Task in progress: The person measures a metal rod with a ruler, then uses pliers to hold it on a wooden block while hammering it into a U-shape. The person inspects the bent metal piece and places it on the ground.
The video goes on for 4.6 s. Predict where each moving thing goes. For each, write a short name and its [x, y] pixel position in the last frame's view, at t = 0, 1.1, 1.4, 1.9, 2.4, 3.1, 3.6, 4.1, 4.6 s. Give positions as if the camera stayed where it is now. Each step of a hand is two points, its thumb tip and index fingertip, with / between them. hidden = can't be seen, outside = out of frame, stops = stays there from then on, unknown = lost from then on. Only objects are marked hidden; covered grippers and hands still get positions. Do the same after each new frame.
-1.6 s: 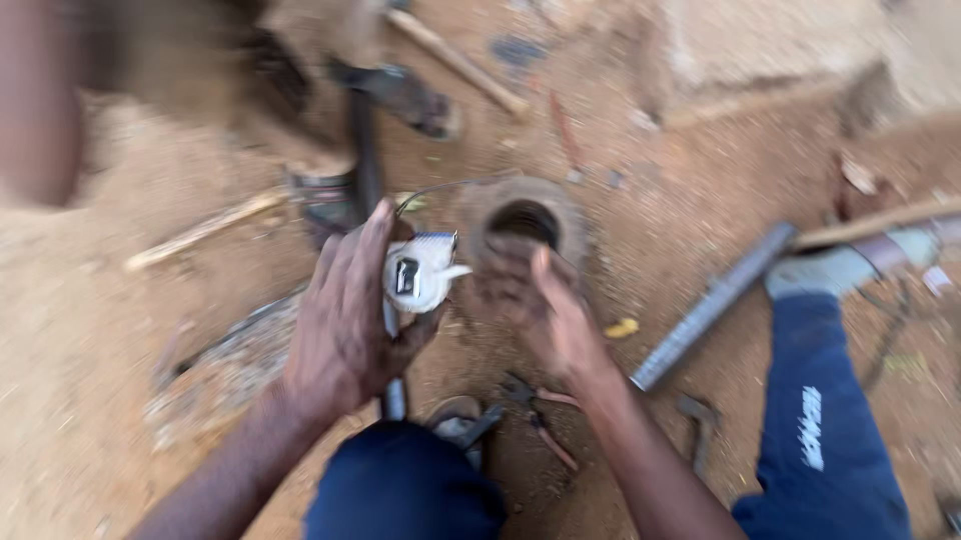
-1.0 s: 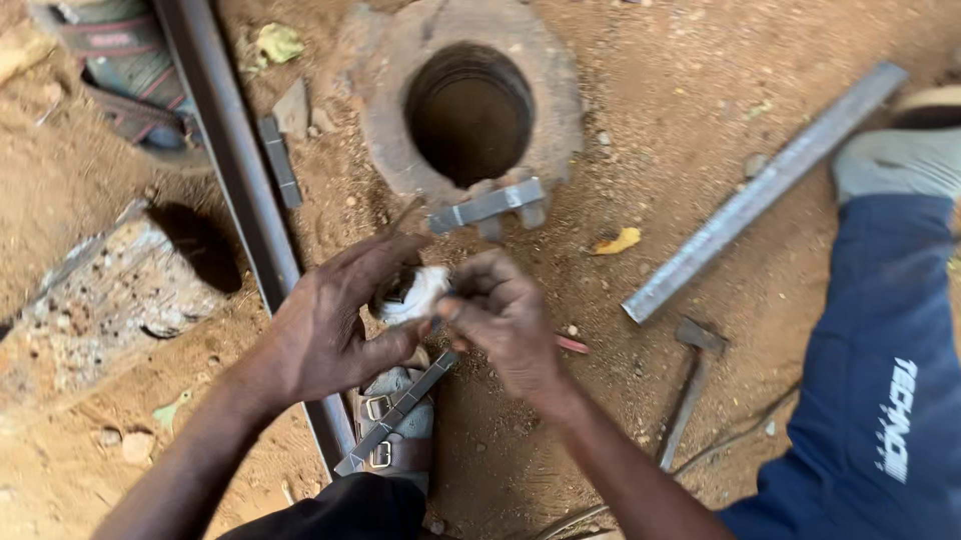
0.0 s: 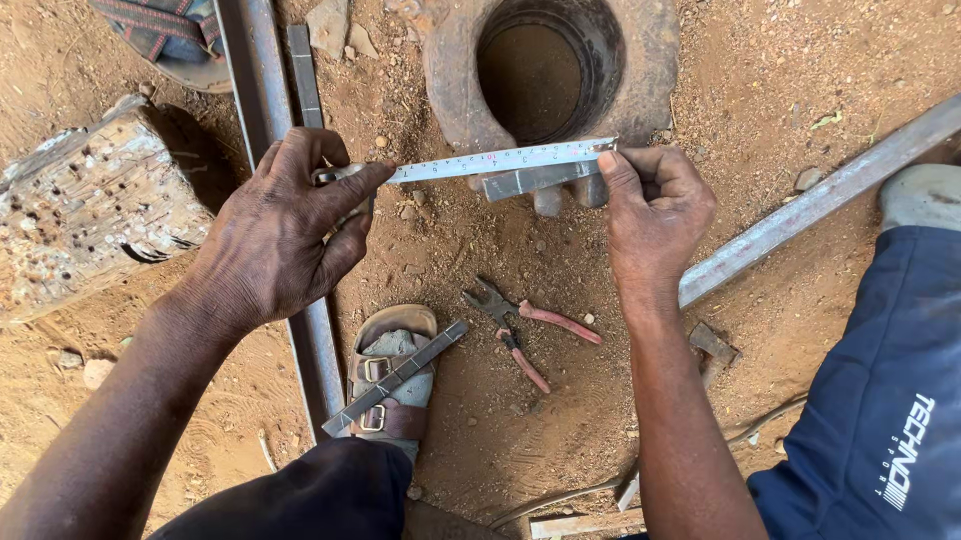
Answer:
white tape measure: [345, 195] [347, 226] [350, 227] [347, 227] [350, 226] [358, 225] [363, 224] [339, 227] [342, 234]
left hand: [358, 220]/[385, 164] [365, 232]/[380, 179] [372, 237]/[379, 179] [373, 242]/[376, 184] [372, 243]/[376, 182] [374, 242]/[384, 182] [385, 241]/[392, 176] [358, 250]/[354, 186] [365, 254]/[363, 192]

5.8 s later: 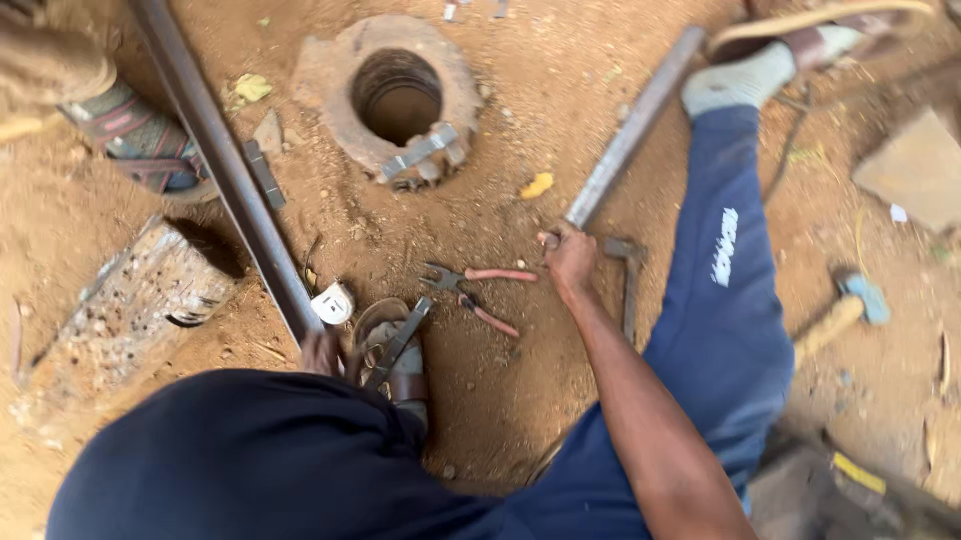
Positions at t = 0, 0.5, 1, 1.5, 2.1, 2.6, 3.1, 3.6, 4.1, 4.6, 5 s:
short marked flat metal strip: [417, 154] [417, 154] [417, 154] hidden hidden hidden [595, 110] [581, 178] [570, 233] [542, 238] [539, 217]
heavy hollow cylindrical anvil block: [398, 99] [398, 99] [398, 99] [385, 99] [470, 132] [503, 115] [497, 116] [503, 118] [494, 112] stops
red-handled pliers: [471, 291] [471, 291] [471, 291] [471, 291] [471, 291] [471, 291] [471, 291] [471, 291] [471, 291] [471, 291] [448, 279]
left hand: [367, 339]/[324, 310] [341, 361]/[314, 336] [315, 337]/[302, 327] [302, 58]/[282, 88] [411, 127]/[389, 156] [477, 47]/[428, 34] [441, 108]/[452, 139] [457, 68]/[450, 96] [334, 358]/[320, 347] [484, 292]/[471, 305] [450, 283]/[439, 299]
right hand: [542, 224]/[547, 221] [564, 227]/[601, 210] [395, 191]/[394, 126] [351, 192]/[374, 174] [478, 206]/[478, 179] [598, 91]/[557, 118] [591, 55]/[556, 75] [638, 69]/[606, 78] [557, 214]/[561, 199] [530, 232]/[527, 215] [554, 219]/[534, 200]

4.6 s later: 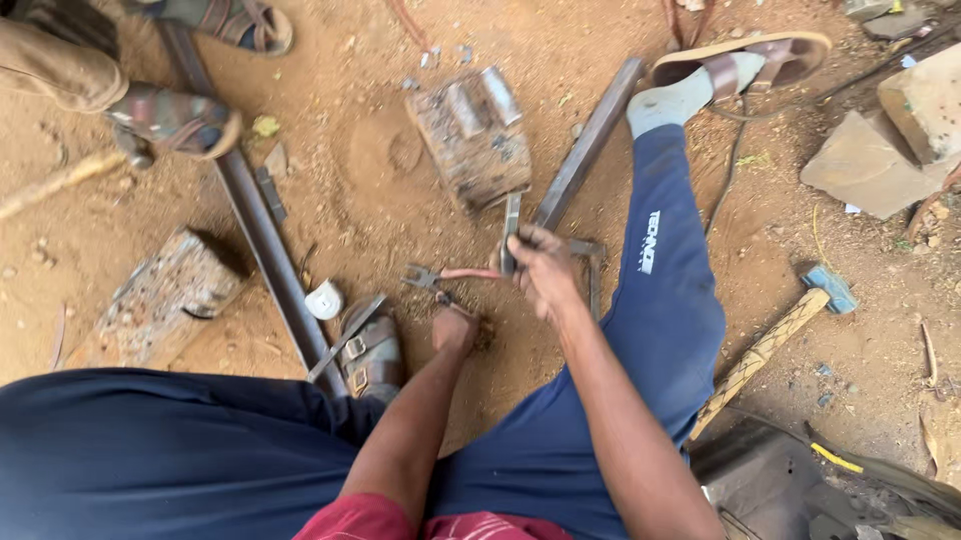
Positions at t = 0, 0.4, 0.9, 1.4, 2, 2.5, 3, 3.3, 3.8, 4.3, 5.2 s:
short marked flat metal strip: [510, 233] [506, 218] [520, 209] [557, 203] [552, 208] [508, 179] [548, 94] [481, 67] [480, 83] [478, 84] hidden
red-handled pliers: [447, 285] [440, 280] [440, 254] [491, 273] [480, 277] [463, 249] [504, 209] [440, 158] [444, 168] [428, 170] [380, 174]
small metal-handled hammer: [593, 278] [593, 278] [593, 278] [593, 278] [593, 278] [593, 278] [593, 278] [593, 278] [588, 309] [578, 261] [530, 271]
left hand: [475, 298]/[466, 312] [445, 291]/[436, 307] [425, 284]/[422, 276] [466, 327]/[479, 279] [450, 326]/[466, 317] [450, 281]/[449, 286] [530, 222]/[495, 201] [461, 194]/[442, 192] [474, 192]/[465, 180] [480, 164]/[472, 173] [394, 183]/[392, 190]
right hand: [503, 231]/[501, 219] [524, 221]/[508, 207] [535, 207]/[519, 204] [580, 196]/[567, 194] [566, 193]/[555, 196] [587, 143]/[584, 130] [673, 152]/[669, 155] [603, 255]/[599, 261] [573, 289]/[564, 297] [555, 255]/[552, 270] [678, 233]/[699, 204]

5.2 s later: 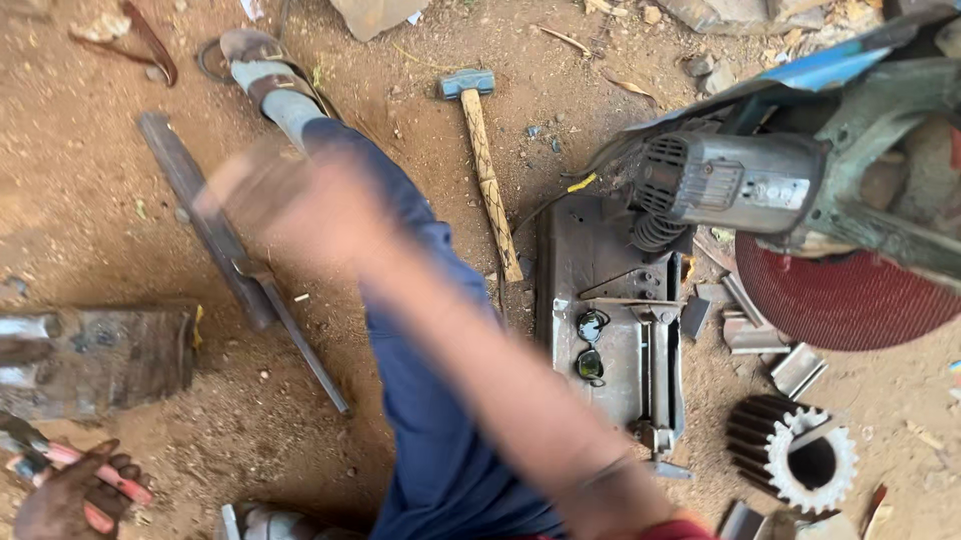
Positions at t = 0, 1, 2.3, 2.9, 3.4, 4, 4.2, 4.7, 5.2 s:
short marked flat metal strip: hidden [24, 329] [39, 308] [32, 310] [22, 319] [31, 323] stops
red-handled pliers: [63, 465] [104, 409] [108, 405] [95, 403] stops
small metal-handled hammer: [296, 333] [296, 333] [277, 273] [163, 281] [104, 282] [108, 278] [113, 276] stops
blue-headed sledgehammer with wooden handle: [483, 162] [306, 68] outside hidden hidden hidden hidden hidden hidden
left hand: [111, 435]/[122, 437] [168, 415]/[171, 415] [145, 411]/[151, 411] [140, 420]/[148, 416] [131, 435]/[138, 429] [136, 426]/[143, 421] [142, 423]/[145, 417] [140, 422]/[141, 418] [133, 421]/[141, 417]
right hand: [259, 231]/[258, 185] [388, 88]/[383, 94] [278, 317]/[296, 328] [217, 341]/[238, 321] [176, 332]/[196, 311] [173, 299]/[209, 296] [183, 297]/[211, 293] [194, 295]/[217, 288] [194, 295]/[218, 283]

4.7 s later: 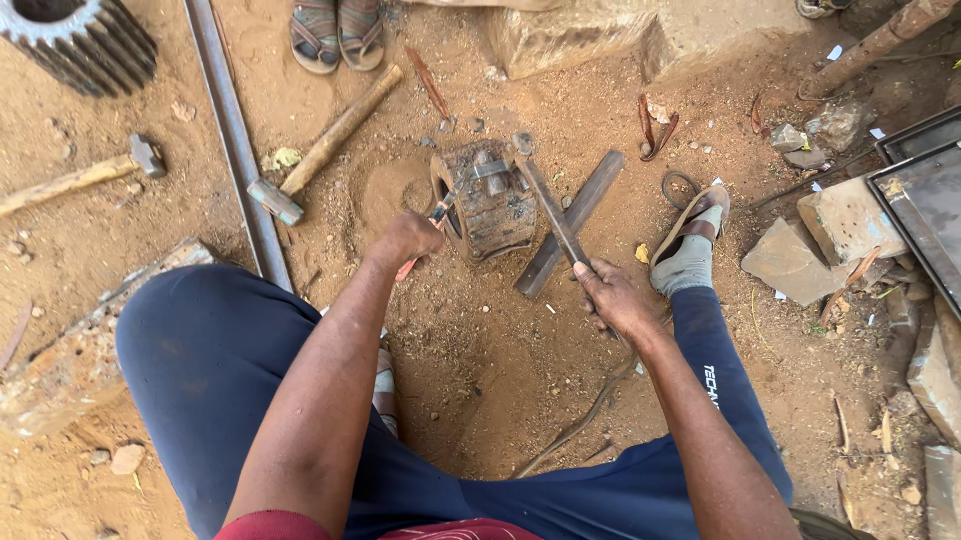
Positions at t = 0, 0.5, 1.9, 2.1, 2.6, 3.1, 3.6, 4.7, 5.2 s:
small metal-handled hammer: [551, 210] [549, 209] [565, 197] [552, 208] [553, 209] [567, 215] [548, 211] [571, 200] [551, 205]
left hand: [432, 252]/[428, 248] [432, 247]/[430, 248] [424, 247]/[422, 247] [435, 244]/[431, 245] [440, 247]/[435, 249] [444, 248]/[439, 242] [459, 250]/[451, 254] [451, 245]/[444, 248] [454, 242]/[440, 249]
right hand: [578, 270]/[573, 275] [576, 269]/[572, 272] [587, 266]/[577, 270] [581, 274]/[569, 279] [583, 268]/[576, 278] [591, 279]/[584, 285] [574, 275]/[570, 264] [591, 267]/[585, 271] [579, 267]/[589, 254]

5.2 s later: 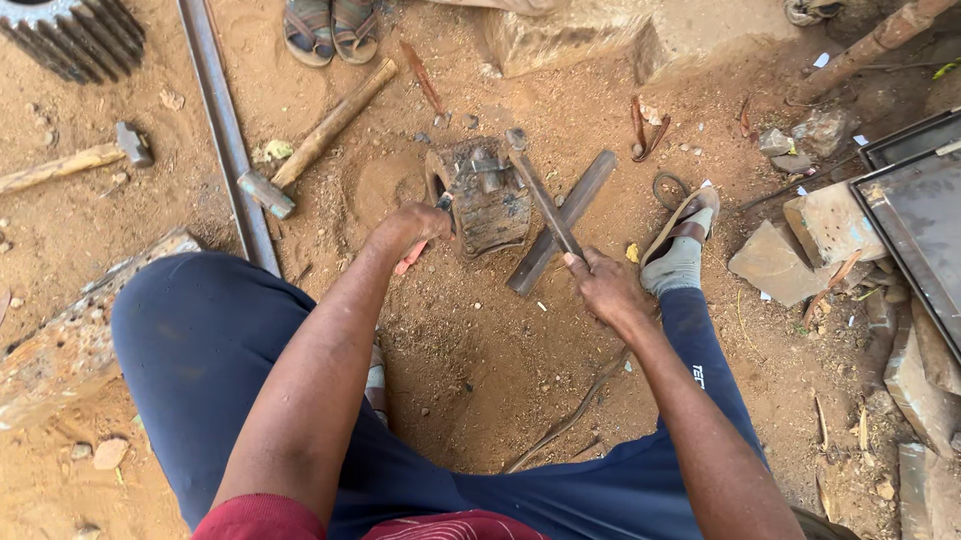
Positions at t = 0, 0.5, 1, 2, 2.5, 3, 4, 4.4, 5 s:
small metal-handled hammer: [544, 202] [583, 196] [539, 204] [555, 201] [542, 206] [540, 204] [540, 208] [541, 213] [574, 191]
left hand: [447, 238]/[433, 245] [453, 246]/[442, 241] [451, 250]/[444, 241] [453, 238]/[458, 233] [451, 248]/[436, 226] [448, 238]/[433, 220] [456, 236]/[456, 242] [455, 237]/[435, 217] [453, 226]/[440, 226]
right hand: [571, 264]/[581, 252] [594, 253]/[599, 270] [562, 262]/[563, 266] [572, 261]/[580, 266] [566, 267]/[571, 272] [564, 266]/[571, 267] [559, 271]/[562, 277] [558, 276]/[564, 279] [588, 265]/[599, 276]

